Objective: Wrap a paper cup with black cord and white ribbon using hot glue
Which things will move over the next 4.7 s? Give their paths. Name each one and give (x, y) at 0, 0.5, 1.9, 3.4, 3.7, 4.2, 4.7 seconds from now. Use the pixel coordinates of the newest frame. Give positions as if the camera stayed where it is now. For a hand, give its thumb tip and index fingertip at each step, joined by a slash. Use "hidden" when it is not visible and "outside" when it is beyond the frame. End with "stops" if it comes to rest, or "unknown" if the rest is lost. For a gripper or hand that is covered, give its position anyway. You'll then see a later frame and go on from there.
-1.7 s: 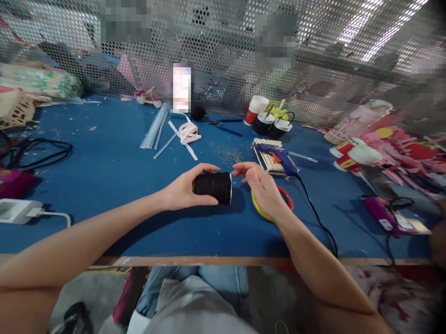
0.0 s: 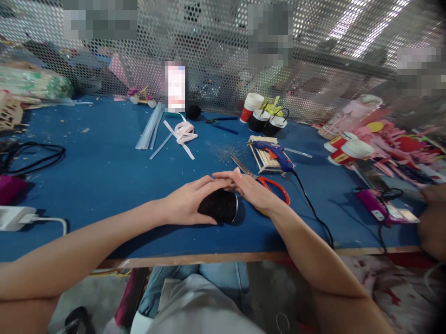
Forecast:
paper cup wrapped in black cord: (219, 206) (217, 212) (208, 184) (204, 179) (205, 180) stops
blue hot glue gun: (274, 151) (274, 151) (271, 153) (259, 184) stops
left hand: (218, 223)/(232, 183) (217, 230)/(230, 196) (211, 196)/(215, 172) (208, 191)/(211, 167) (207, 193)/(212, 169) (207, 194)/(213, 171) (206, 196)/(214, 175)
right hand: (234, 168)/(213, 175) (210, 144)/(198, 165) (265, 168)/(269, 171) (256, 190)/(251, 195) (256, 189)/(252, 194) (256, 189)/(252, 194) (265, 193)/(250, 196)

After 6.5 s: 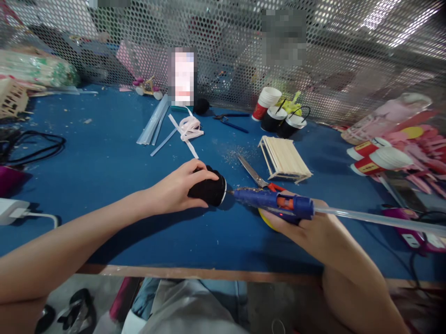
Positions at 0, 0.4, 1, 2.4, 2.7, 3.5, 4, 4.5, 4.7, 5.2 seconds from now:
paper cup wrapped in black cord: (208, 188) (208, 188) (208, 187) (207, 189) (207, 188) (213, 198) (215, 200) (208, 189) (201, 171) (213, 202)
blue hot glue gun: (277, 202) (275, 203) (274, 204) (292, 143) (282, 147) (292, 155) stops
small bundle of black cord: (210, 167) (210, 167) (210, 167) hidden hidden hidden hidden hidden hidden (225, 179)
left hand: (207, 202)/(217, 179) (207, 203)/(217, 178) (207, 202)/(216, 177) (208, 203)/(217, 176) (208, 203)/(217, 176) (209, 210)/(227, 182) (211, 216)/(225, 182) (208, 192)/(212, 167) (192, 154)/(203, 158) (214, 215)/(216, 184)
right hand: (274, 206)/(265, 214) (274, 206)/(266, 216) (274, 208)/(266, 218) (290, 148)/(297, 161) (287, 151)/(294, 153) (226, 190)/(229, 192) (230, 180)/(231, 184) (241, 166)/(220, 198) (243, 165)/(220, 199) (233, 178)/(229, 181)

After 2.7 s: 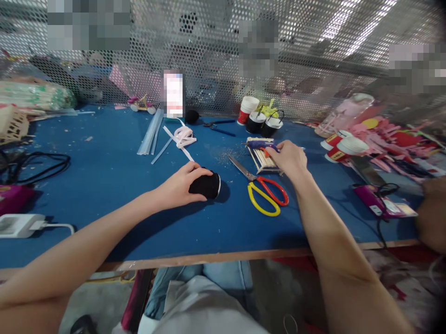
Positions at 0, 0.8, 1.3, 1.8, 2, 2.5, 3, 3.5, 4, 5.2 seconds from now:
paper cup wrapped in black cord: (205, 186) (211, 193) (213, 194) (206, 184) (199, 170) (211, 194) (211, 190) (213, 191) (214, 190) (212, 194)
small bundle of black cord: hidden hidden hidden hidden hidden (217, 174) (227, 174) (227, 176) (228, 174) hidden
left hand: (207, 198)/(212, 175) (209, 204)/(221, 177) (211, 207)/(219, 177) (206, 183)/(208, 166) (191, 156)/(199, 159) (214, 203)/(212, 180) (213, 201)/(209, 179) (213, 205)/(212, 179) (213, 208)/(214, 181) (216, 208)/(223, 179)
right hand: (269, 149)/(275, 150) (221, 184)/(223, 186) (223, 175)/(225, 180) (231, 163)/(217, 191) (232, 162)/(217, 192) (225, 172)/(223, 176) (234, 163)/(231, 167) (229, 167)/(227, 172) (227, 169)/(227, 175) (219, 181)/(220, 169)

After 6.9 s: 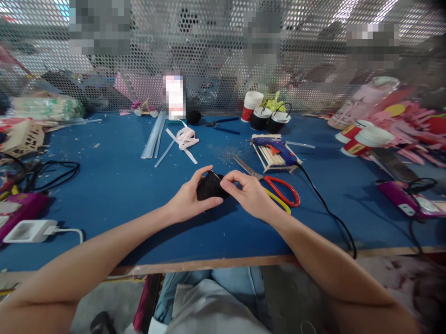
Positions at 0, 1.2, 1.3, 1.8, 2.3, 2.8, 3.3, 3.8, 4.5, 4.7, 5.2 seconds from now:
blue hot glue gun: (277, 148) (277, 148) (277, 148) (277, 148) (277, 148) (277, 148) (273, 145) (266, 153) (258, 180) (257, 179) (261, 180)
left hand: (220, 200)/(213, 167) (210, 186)/(212, 180) (210, 186)/(214, 172) (211, 190)/(212, 185) (221, 207)/(214, 169) (212, 196)/(214, 165) (210, 201)/(219, 175) (208, 196)/(216, 171) stops
right hand: (223, 181)/(225, 189) (224, 188)/(224, 192) (225, 188)/(224, 192) (223, 190)/(223, 193) (223, 185)/(221, 186) (256, 156)/(257, 163) (280, 153)/(282, 152) (263, 167)/(264, 170) (256, 192)/(255, 191) (254, 189)/(254, 190) (259, 193)/(256, 193)

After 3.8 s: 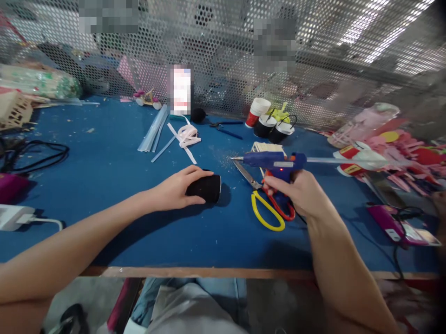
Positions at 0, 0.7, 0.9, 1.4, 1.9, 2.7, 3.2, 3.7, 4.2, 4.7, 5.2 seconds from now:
blue hot glue gun: (272, 164) (261, 192) (261, 191) (264, 192) (266, 190) (262, 196) stops
right hand: (265, 177)/(265, 180) (255, 202)/(254, 200) (254, 198)/(253, 199) (258, 203)/(254, 202) (269, 195)/(256, 200) (274, 200)/(254, 207) (275, 203)/(255, 205) (273, 203)/(254, 206) (270, 203)/(254, 209) stops

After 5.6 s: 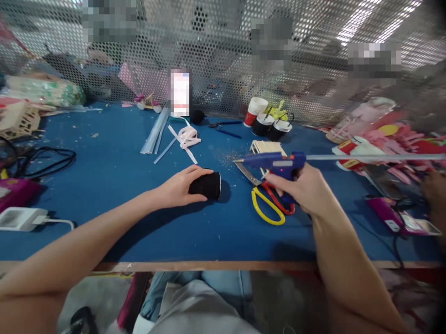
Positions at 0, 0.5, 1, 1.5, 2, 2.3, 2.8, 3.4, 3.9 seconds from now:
paper cup wrapped in black cord: (206, 186) (206, 185) (207, 184) (220, 192) (215, 195) (217, 199) stops
blue hot glue gun: (275, 164) (275, 147) (285, 160) stops
small bundle of black cord: hidden hidden hidden hidden (231, 175) (228, 178) (227, 178) (223, 177) hidden
left hand: (206, 198)/(215, 173) (208, 198)/(213, 172) (208, 199)/(212, 167) (210, 203)/(231, 166) (217, 210)/(219, 182) (219, 215)/(222, 186) (220, 217)/(224, 187) (220, 216)/(224, 184) (220, 214)/(224, 183)
right hand: (266, 176)/(272, 177) (275, 149)/(282, 158) (251, 152)/(252, 160) (221, 178)/(220, 177) (235, 162)/(238, 165) (232, 164)/(234, 166) (230, 169)/(230, 170) (228, 172)/(228, 173) (222, 174)/(225, 175)

